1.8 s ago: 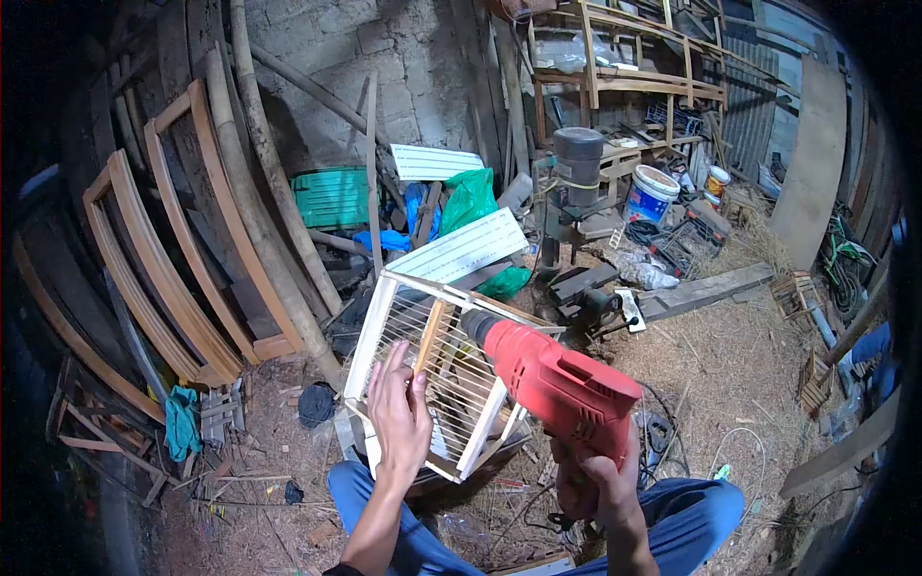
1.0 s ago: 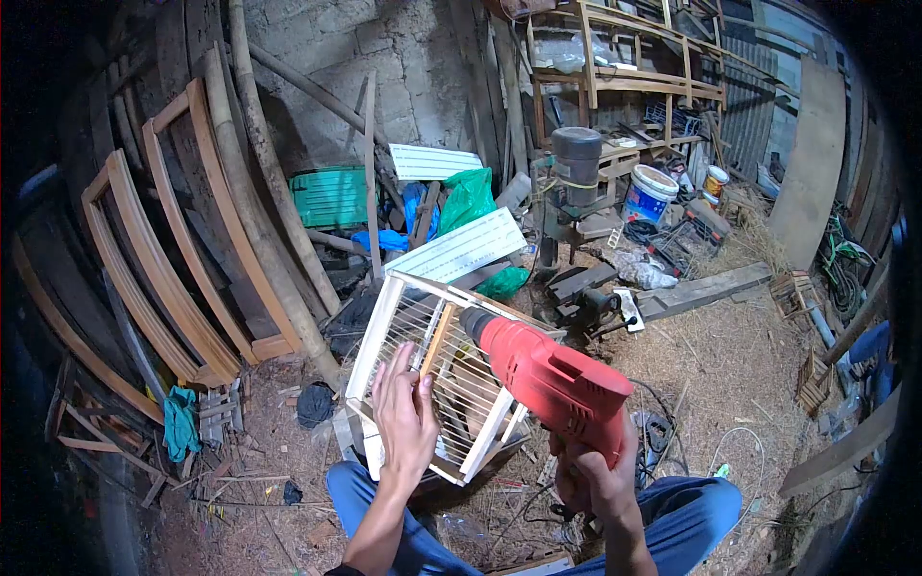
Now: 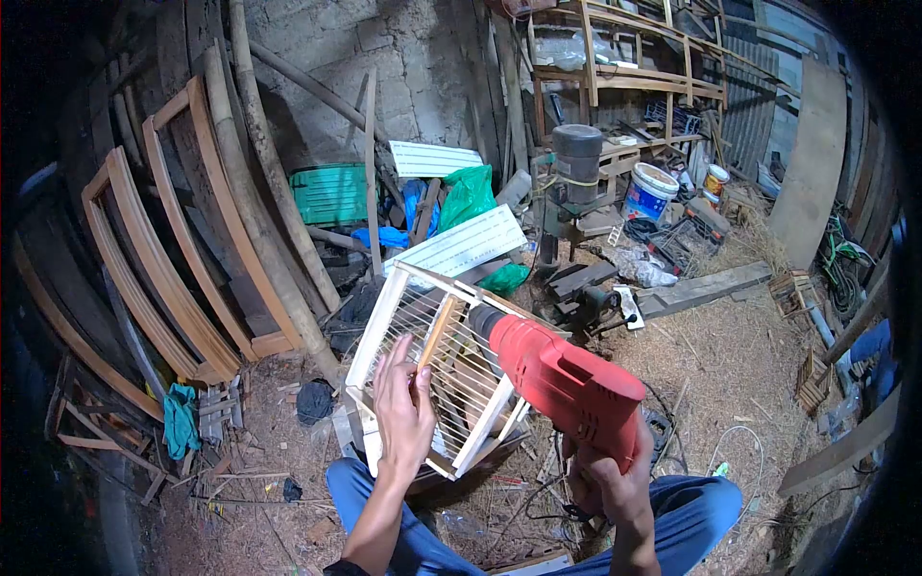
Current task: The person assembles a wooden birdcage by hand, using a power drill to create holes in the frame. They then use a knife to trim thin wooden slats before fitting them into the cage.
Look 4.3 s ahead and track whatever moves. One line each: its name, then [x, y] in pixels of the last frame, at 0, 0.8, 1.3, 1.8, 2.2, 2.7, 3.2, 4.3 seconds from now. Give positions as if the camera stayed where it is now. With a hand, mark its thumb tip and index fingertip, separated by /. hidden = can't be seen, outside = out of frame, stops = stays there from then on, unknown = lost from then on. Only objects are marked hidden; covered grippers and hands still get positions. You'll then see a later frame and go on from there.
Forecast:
red power drill: [571, 390] [563, 387] [570, 391] [580, 389] [583, 388] [583, 389] [591, 389] [573, 372]
wooden birdcage: [447, 370] [448, 375] [449, 373] [448, 372] [449, 371] [451, 371] [450, 370] [416, 376]
left hand: [423, 366]/[416, 365] [427, 371]/[421, 371] [428, 370]/[422, 369] [423, 368]/[418, 366] [428, 368]/[421, 364] [430, 367]/[425, 364] [423, 368]/[421, 368] [369, 396]/[368, 397]
right hand: [585, 455]/[592, 390] [576, 451]/[576, 398] [585, 460]/[589, 397] [594, 456]/[597, 392] [595, 455]/[602, 388] [595, 457]/[601, 393] [603, 459]/[611, 387] [559, 395]/[590, 350]

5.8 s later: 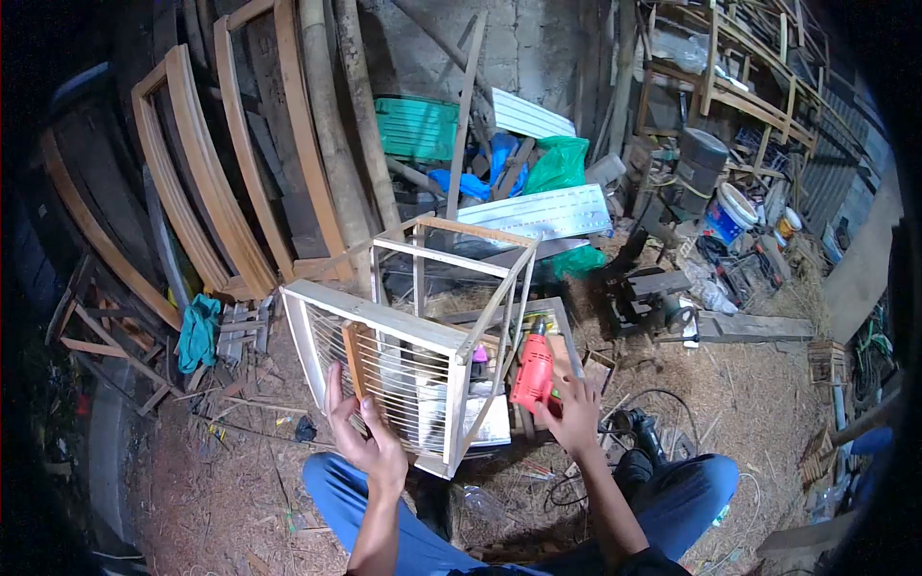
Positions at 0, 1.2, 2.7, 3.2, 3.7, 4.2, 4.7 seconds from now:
wooden birdcage: [406, 346] [741, 409] [743, 430] [743, 429] [753, 428] [760, 422] [746, 426]
left hand: [363, 395]/[360, 395] [718, 431]/[718, 421] [717, 406]/[702, 359] [718, 408]/[700, 361] [722, 416]/[711, 365] [738, 434]/[721, 439] [732, 438]/[717, 449]
right hand: [539, 405]/[554, 373] [750, 454]/[754, 439] [773, 441]/[771, 425] [770, 442]/[770, 427] [781, 444]/[780, 427] [781, 437]/[779, 425] [766, 468]/[806, 439]

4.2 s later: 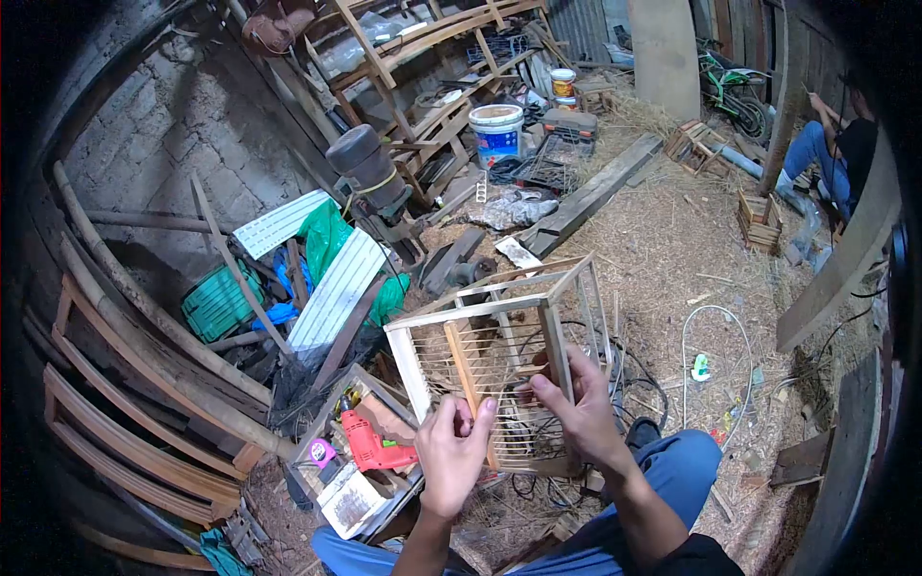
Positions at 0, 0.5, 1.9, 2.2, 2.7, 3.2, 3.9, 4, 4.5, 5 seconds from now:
wooden birdcage: [497, 374] [425, 422] [69, 454] hidden hidden hidden hidden hidden hidden hidden
left hand: [489, 401]/[466, 422] [415, 443]/[408, 461] [74, 459]/[75, 470] unknown
right hand: [530, 376]/[532, 357] [470, 459]/[502, 396] [59, 443]/[60, 440] unknown

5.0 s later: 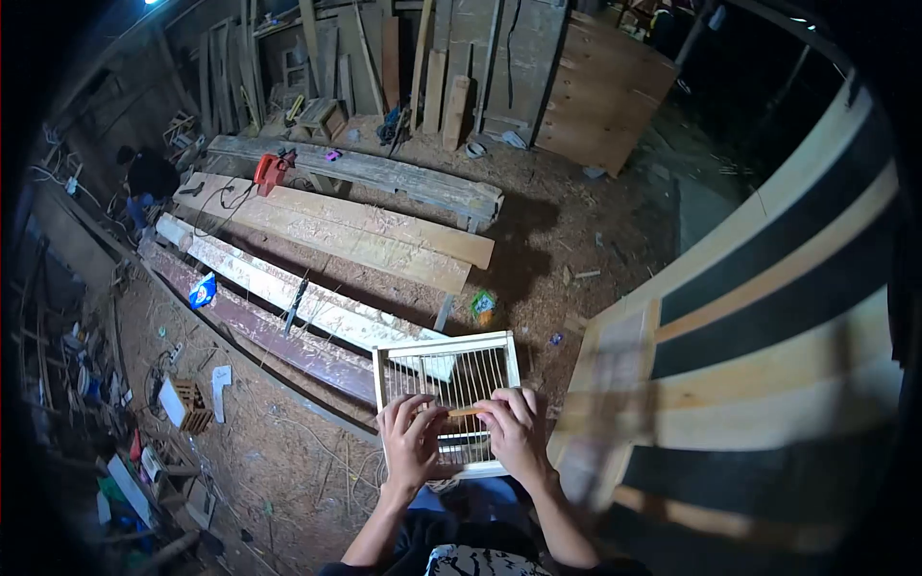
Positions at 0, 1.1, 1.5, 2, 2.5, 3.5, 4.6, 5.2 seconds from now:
wooden birdcage: [449, 406] [575, 112] [554, 85] [520, 56] [468, 37] [374, 75] [381, 110] [323, 155]
left hand: [441, 419]/[440, 407] [567, 131]/[567, 109] [550, 92]/[548, 86] [521, 62]/[517, 57] [472, 45]/[464, 40] [391, 81]/[387, 82] [393, 106]/[403, 107] [343, 147]/[346, 143]
right hand: [481, 412]/[480, 404] [593, 111]/[591, 106] [563, 84]/[561, 80] [526, 53]/[523, 52] [471, 33]/[469, 31] [370, 66]/[364, 65] [356, 113]/[358, 109] [309, 157]/[305, 155]

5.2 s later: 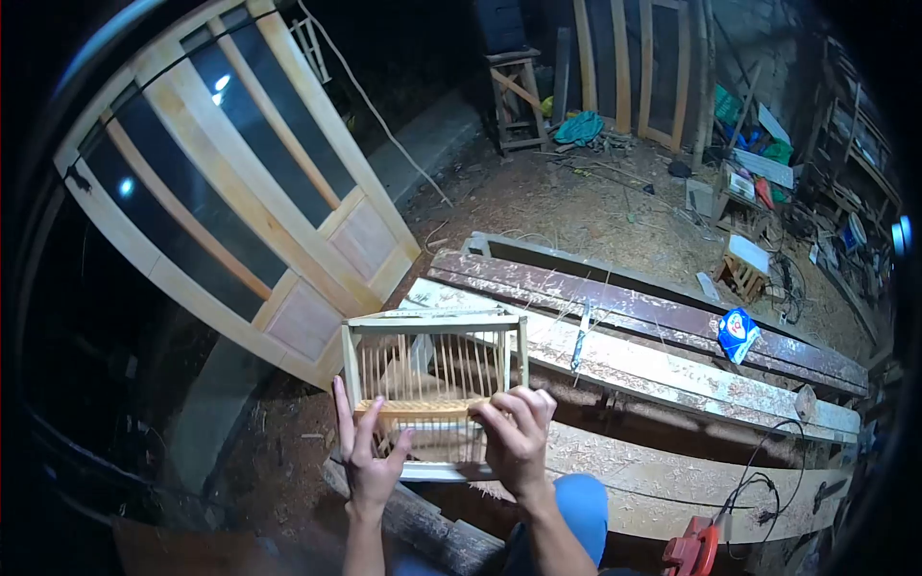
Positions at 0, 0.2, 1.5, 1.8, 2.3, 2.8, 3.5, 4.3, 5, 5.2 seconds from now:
wooden birdcage: [435, 396] [455, 376] [393, 334] [362, 292] [404, 270] [469, 222] [513, 194] [444, 193] [467, 196] [468, 196]
left hand: [408, 429]/[382, 398] [416, 410]/[395, 375] [396, 351]/[396, 335] [369, 310]/[370, 296] [400, 296]/[398, 279] [443, 236]/[445, 222] [488, 204]/[495, 190] [432, 216]/[442, 209] [467, 233]/[472, 217] [475, 237]/[479, 219]
right hand: [479, 416]/[477, 402] [487, 407]/[490, 392] [431, 365]/[436, 358] [405, 317]/[407, 312] [443, 292]/[441, 282] [488, 239]/[490, 228] [535, 219]/[535, 211] [494, 221]/[491, 211] [505, 231]/[503, 210] [511, 233]/[512, 211]

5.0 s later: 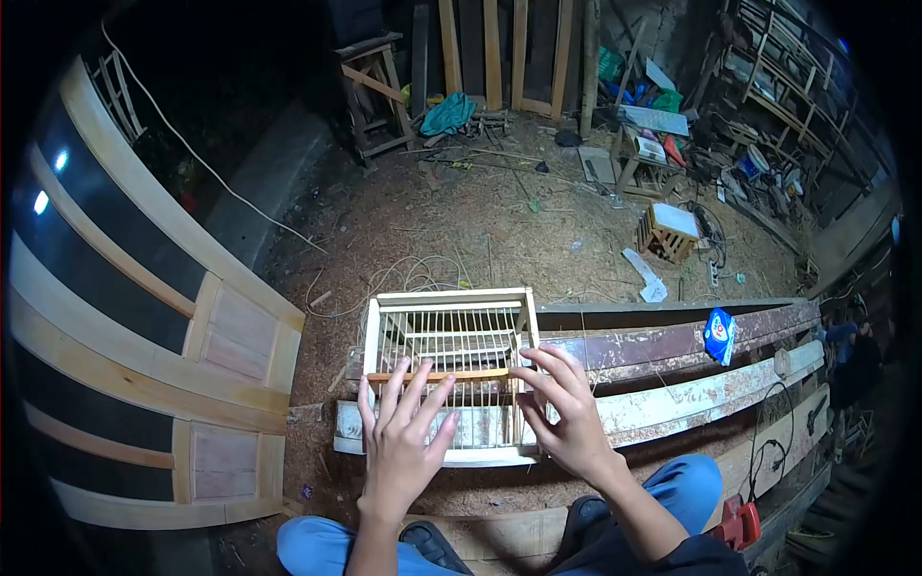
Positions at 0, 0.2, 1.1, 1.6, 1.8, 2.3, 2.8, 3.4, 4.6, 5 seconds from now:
thin wooden slat: hidden hidden hidden hidden hidden hidden hidden [628, 384] [590, 376] [627, 360]
left hand: [452, 415]/[445, 379] [468, 417]/[461, 381] [502, 426]/[492, 396] [510, 467]/[506, 398] [510, 467]/[504, 396] [512, 468]/[500, 399] [527, 471]/[510, 407] [599, 431]/[611, 406] [594, 401]/[590, 400] [626, 395]/[624, 389]
right hand: [524, 399]/[515, 367] [533, 397]/[530, 363] [523, 411]/[534, 401] [522, 408]/[532, 402] [524, 410]/[532, 402] [521, 409]/[530, 401] [535, 403]/[542, 393] [654, 400]/[655, 378] [605, 390]/[602, 392] [638, 360]/[631, 359]

